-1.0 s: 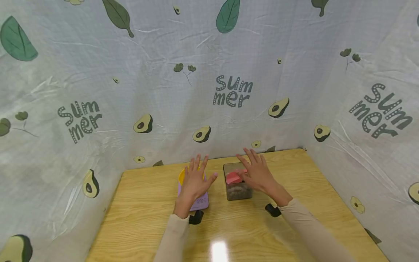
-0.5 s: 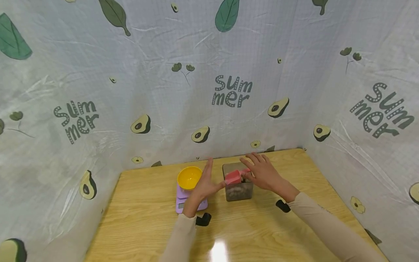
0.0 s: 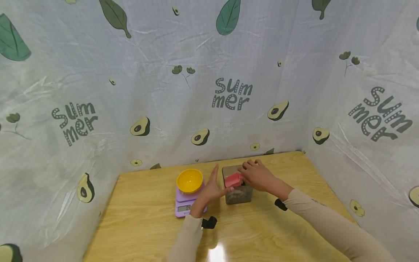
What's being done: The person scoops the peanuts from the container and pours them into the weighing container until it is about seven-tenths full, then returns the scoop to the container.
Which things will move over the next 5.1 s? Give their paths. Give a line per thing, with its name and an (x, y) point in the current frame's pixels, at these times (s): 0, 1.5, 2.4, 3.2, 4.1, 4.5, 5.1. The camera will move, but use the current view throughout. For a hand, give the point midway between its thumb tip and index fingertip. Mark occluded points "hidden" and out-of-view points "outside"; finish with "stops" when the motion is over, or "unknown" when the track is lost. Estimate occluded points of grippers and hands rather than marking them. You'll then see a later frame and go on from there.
pink plastic scoop: (234, 180) (243, 174) (241, 177) (238, 180) (236, 178) (235, 177) (233, 173)
right hand: (238, 174) (246, 168) (242, 171) (240, 177) (238, 176) (237, 175) (236, 171)

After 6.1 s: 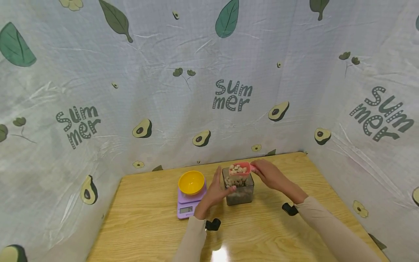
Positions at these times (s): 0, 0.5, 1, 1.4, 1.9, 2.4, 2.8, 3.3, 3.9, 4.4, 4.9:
pink plastic scoop: (242, 169) (234, 163) (219, 166) (207, 170) (201, 176) (201, 173) (209, 169) (226, 164) (242, 162) (243, 174) (240, 175)
left hand: (225, 176) (210, 169) (188, 172) (186, 180) (185, 184) (184, 184) (181, 179) (191, 171) (220, 169) (228, 175) (228, 177)
right hand: (248, 169) (239, 163) (224, 166) (212, 169) (204, 173) (204, 168) (213, 167) (231, 165) (248, 162) (248, 171) (243, 171)

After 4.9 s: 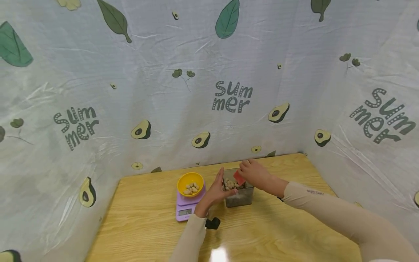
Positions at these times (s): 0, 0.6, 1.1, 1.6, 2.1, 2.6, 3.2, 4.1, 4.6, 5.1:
pink plastic scoop: (240, 177) (241, 177) (238, 179) (238, 179) (236, 180) (235, 176) (237, 175) (241, 168) (230, 167) (215, 169)
right hand: (243, 173) (243, 175) (239, 176) (238, 177) (237, 178) (237, 175) (242, 174) (246, 168) (235, 167) (220, 168)

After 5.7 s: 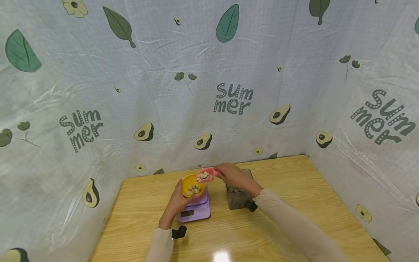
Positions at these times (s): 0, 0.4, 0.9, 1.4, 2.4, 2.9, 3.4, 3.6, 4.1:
pink plastic scoop: (207, 175) (203, 179) (201, 176) (208, 170) (244, 171) (247, 175) (247, 178) (247, 180) (245, 182)
left hand: (186, 187) (187, 187) (186, 187) (184, 184) (218, 175) (229, 179) stops
right hand: (211, 173) (205, 176) (203, 172) (212, 168) (251, 172) (252, 174) (251, 173) (249, 176) (245, 178)

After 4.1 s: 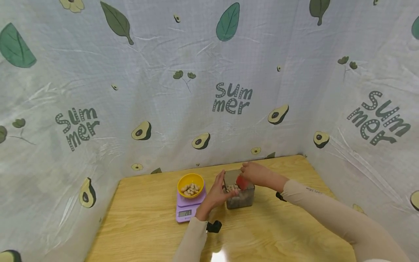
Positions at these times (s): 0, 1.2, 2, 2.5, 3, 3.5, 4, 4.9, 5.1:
pink plastic scoop: (243, 181) (236, 184) (235, 178) (240, 176) (239, 169) (229, 169) (214, 170) (200, 179) (200, 176)
left hand: (229, 181) (227, 180) (227, 180) (227, 180) (219, 175) (200, 174) (187, 179) (185, 185) (185, 186)
right hand: (243, 177) (237, 182) (239, 176) (245, 175) (245, 168) (234, 168) (219, 169) (203, 174) (202, 170)

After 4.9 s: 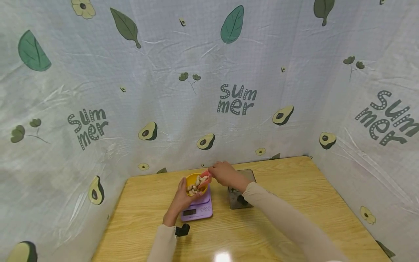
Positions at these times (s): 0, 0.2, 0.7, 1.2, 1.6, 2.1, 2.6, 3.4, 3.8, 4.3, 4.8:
pink plastic scoop: (204, 179) (204, 176) (205, 168) (219, 165) (234, 167) (245, 172) (246, 177) (245, 183) (244, 185) stops
left hand: (190, 185) (190, 185) (190, 185) (191, 178) (207, 172) (225, 176) (231, 179) stops
right hand: (207, 174) (207, 170) (209, 166) (225, 166) (240, 168) (251, 173) (251, 175) (248, 177) (245, 181) (245, 180) (245, 185)

